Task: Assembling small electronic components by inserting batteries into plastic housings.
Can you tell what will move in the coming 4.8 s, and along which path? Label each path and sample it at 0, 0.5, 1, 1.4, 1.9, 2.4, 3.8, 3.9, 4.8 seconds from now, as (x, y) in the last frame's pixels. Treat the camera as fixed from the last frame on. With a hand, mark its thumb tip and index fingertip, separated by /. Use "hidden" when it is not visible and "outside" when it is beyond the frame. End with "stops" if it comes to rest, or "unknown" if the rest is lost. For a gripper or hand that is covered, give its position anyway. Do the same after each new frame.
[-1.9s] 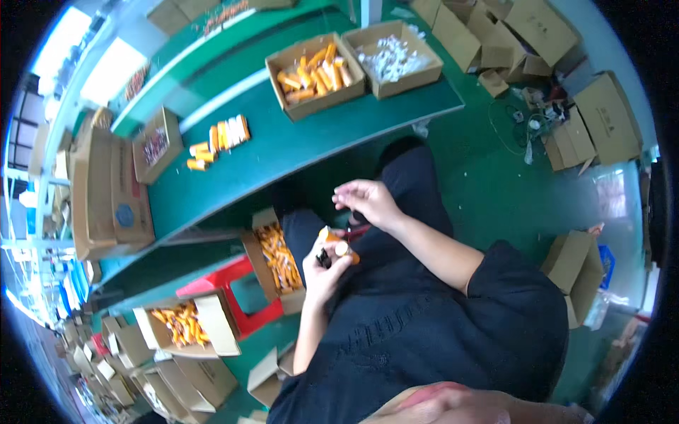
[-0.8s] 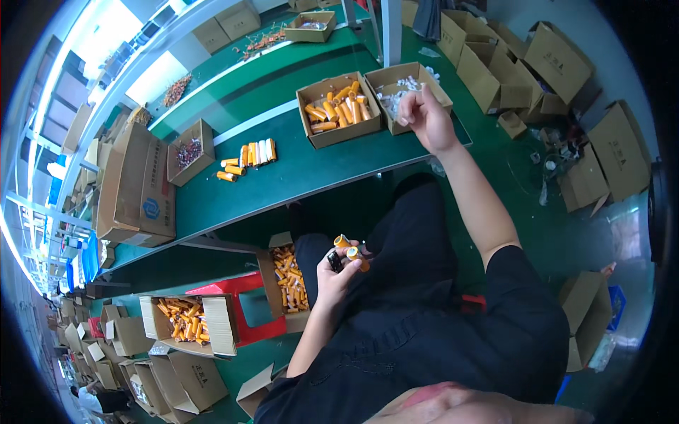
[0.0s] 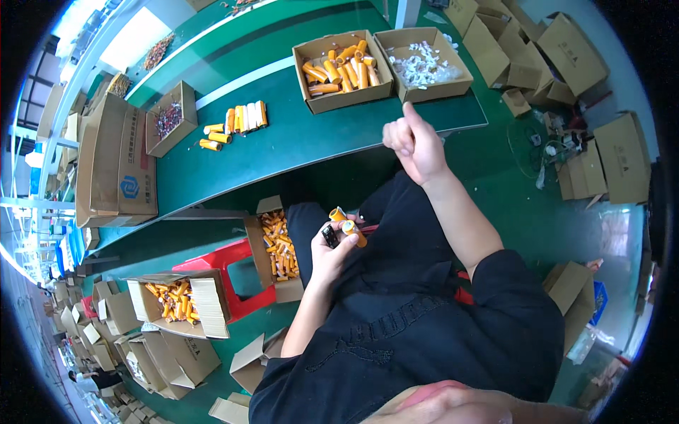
small black circuit board module: (330, 236) (326, 236) (325, 237) (315, 228) (315, 233) (303, 238) (326, 242) (332, 244) (315, 238)
orange cylindrical battery with wires: (337, 215) (334, 217) (344, 231) (353, 213) (368, 182) (363, 110) (360, 116) stops
orange cylindrical battery with wires: (354, 233) (352, 236) (348, 248) (332, 243) (338, 233) (327, 229) (354, 225) (354, 227) (359, 244)
left hand: (355, 239)/(348, 225) (352, 242)/(343, 229) (347, 247)/(344, 234) (316, 240)/(330, 227) (339, 233)/(331, 221) (329, 232)/(319, 225) (343, 231)/(336, 225) (351, 236)/(343, 231) (326, 240)/(332, 221)
right hand: (387, 117)/(397, 147) (355, 201)/(345, 187) (352, 221)/(333, 208) (364, 198)/(349, 186) (384, 166)/(369, 150) (380, 109)/(382, 99) (365, 202)/(351, 189) (358, 213)/(344, 194) (352, 223)/(349, 223)

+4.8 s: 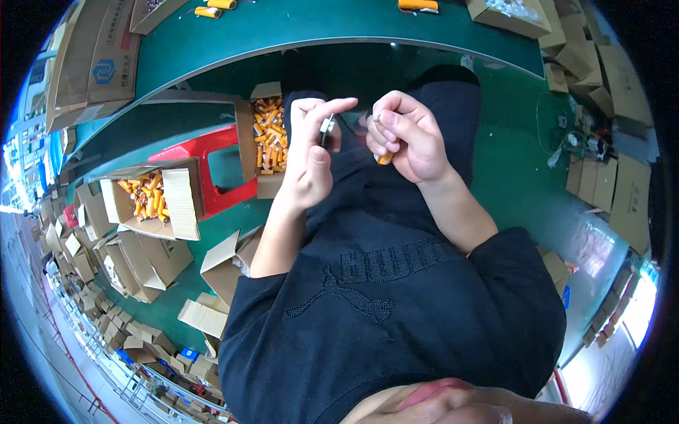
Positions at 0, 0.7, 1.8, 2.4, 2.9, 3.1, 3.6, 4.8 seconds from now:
small black circuit board module: (327, 129) (350, 142) (350, 147) (354, 147) (356, 143) (357, 143) (356, 136) (351, 128)
orange cylindrical battery with wires: (384, 152) (377, 168) (398, 146) (399, 144) (400, 142) (400, 142) (398, 136) (395, 125)
left hand: (342, 135)/(353, 112) (355, 151)/(358, 109) (357, 157)/(368, 120) (359, 156)/(371, 119) (361, 155)/(371, 119) (363, 155)/(373, 121) (359, 148)/(370, 118) (356, 138)/(357, 116)
right hand: (381, 122)/(378, 120) (376, 126)/(369, 130) (370, 145)/(370, 145) (371, 146)/(372, 148) (371, 142)/(371, 146) (372, 141)/(372, 145) (371, 135)/(371, 139) (371, 125)/(371, 125)

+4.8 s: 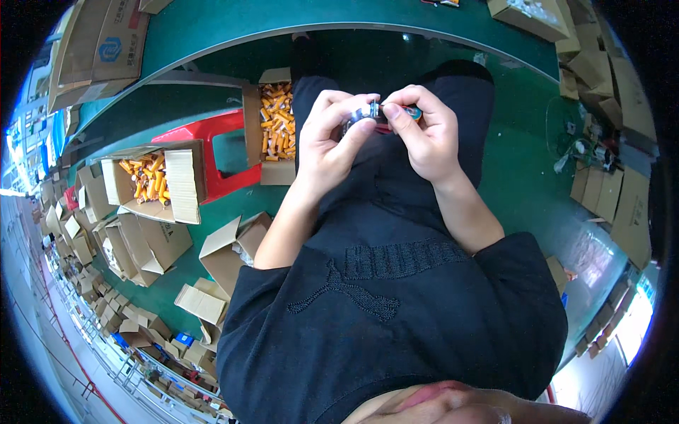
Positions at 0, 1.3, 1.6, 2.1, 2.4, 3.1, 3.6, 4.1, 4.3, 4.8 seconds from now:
small black circuit board module: (367, 112) (346, 117) (296, 123) (347, 99) (328, 117) (350, 112) (353, 118) (343, 112) (345, 112) (359, 124)
orange cylindrical battery with wires: hidden outside outside outside (416, 29) (402, 95) (409, 103) (404, 118) (411, 115) (408, 145)
orange cylindrical battery with wires: (413, 112) (292, 112) hidden hidden hidden hidden hidden hidden hidden hidden
left hand: (371, 124)/(373, 101) (346, 133)/(350, 114) (299, 130)/(304, 113) (343, 111)/(350, 98) (358, 118)/(353, 103) (371, 113)/(369, 104) (372, 116)/(371, 109) (356, 113)/(357, 109) (361, 113)/(363, 106) (368, 133)/(375, 105)
right hand: (388, 111)/(388, 111) (313, 84)/(308, 86) (327, 86)/(320, 80) (442, 0)/outside (416, 36)/(422, 11) (396, 97)/(394, 73) (393, 105)/(388, 86) (378, 118)/(374, 109) (381, 112)/(379, 107) (386, 118)/(383, 118)

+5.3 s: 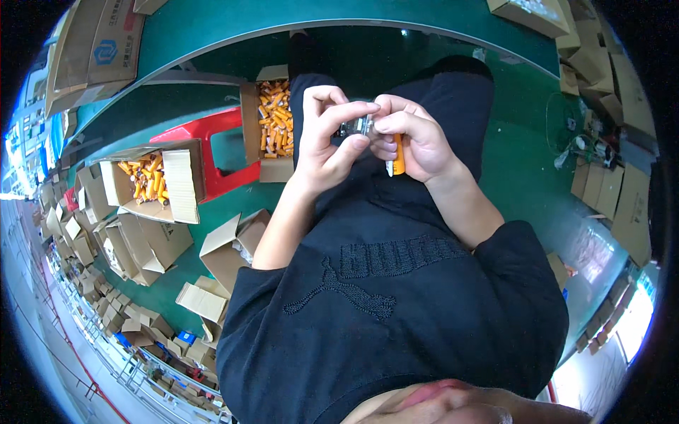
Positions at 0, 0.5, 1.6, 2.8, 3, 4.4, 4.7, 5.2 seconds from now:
small black circuit board module: (355, 126) (358, 126) (361, 125) (351, 111) (350, 111) (357, 115) (359, 115) (359, 121)
orange cylindrical battery with wires: (396, 154) (397, 153) (402, 153) (393, 133) (392, 133) (405, 126) (407, 126) (403, 146)
left hand: (369, 138)/(374, 107) (369, 136)/(374, 105) (366, 137)/(375, 109) (354, 124)/(358, 100) (354, 124)/(356, 101) (362, 125)/(363, 101) (366, 126)/(364, 102) (372, 131)/(369, 107)
right hand: (379, 119)/(380, 123) (380, 118)/(380, 120) (381, 118)/(382, 118) (369, 120)/(365, 121) (370, 116)/(367, 116) (377, 111)/(375, 111) stops

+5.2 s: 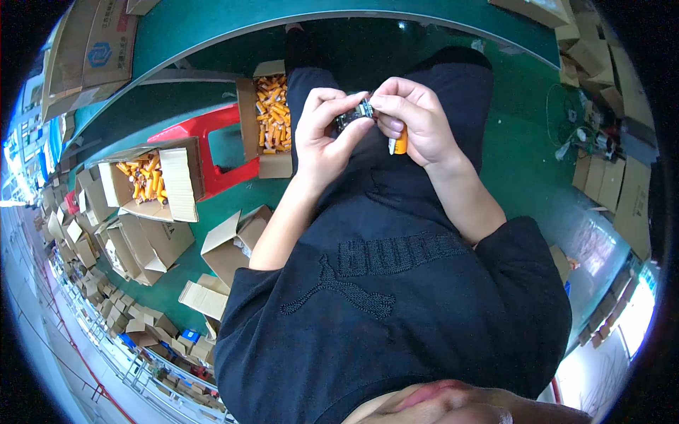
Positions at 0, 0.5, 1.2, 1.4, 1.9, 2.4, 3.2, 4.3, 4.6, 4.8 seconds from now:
small black circuit board module: (355, 113) (354, 115) (345, 99) (326, 97) (262, 124) (214, 64) (207, 7) (203, 25) (206, 30) (197, 27)
orange cylindrical battery with wires: (399, 137) (397, 137) (388, 105) (385, 107) hidden hidden hidden hidden hidden hidden
orange cylindrical battery with wires: hidden hidden hidden outside outside outside (204, 1) (197, 10) (201, 13) (195, 9)
left hand: (369, 123)/(365, 98) (364, 123)/(361, 98) (341, 111)/(349, 95) (323, 106)/(332, 95) (261, 126)/(275, 117) (235, 57)/(225, 53) (218, 0)/(200, 1) (211, 19)/(192, 22) (214, 21)/(197, 24) (205, 18)/(191, 21)
right hand: (378, 99)/(373, 104) (377, 98)/(372, 105) (364, 109)/(365, 112) (361, 109)/(363, 113) outside outside outside (364, 109)/(357, 106) (365, 96)/(359, 93) (377, 103)/(373, 98)

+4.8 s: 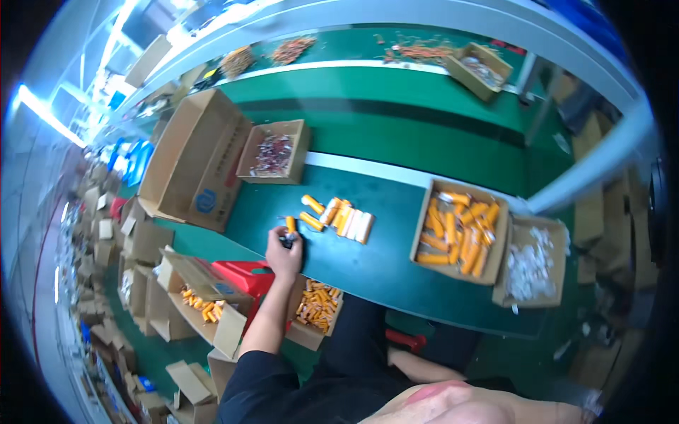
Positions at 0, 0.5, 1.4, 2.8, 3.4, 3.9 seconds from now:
small black circuit board module: (287, 240) (291, 287) (321, 358) (319, 343) (327, 355) (335, 367)
orange cylindrical battery with wires: (291, 225) (301, 276) (358, 375) (359, 338) (343, 371) (344, 383)
left hand: (296, 236)/(285, 230) (306, 286)/(287, 272) (349, 370)/(341, 354) (351, 345)/(345, 333) (326, 371)/(338, 342) (336, 384)/(345, 358)
right hand: (394, 334)/(394, 325) (397, 369)/(393, 353) (360, 363)/(355, 363) (356, 333)/(352, 331) (357, 355)/(358, 356) (348, 363)/(346, 364)

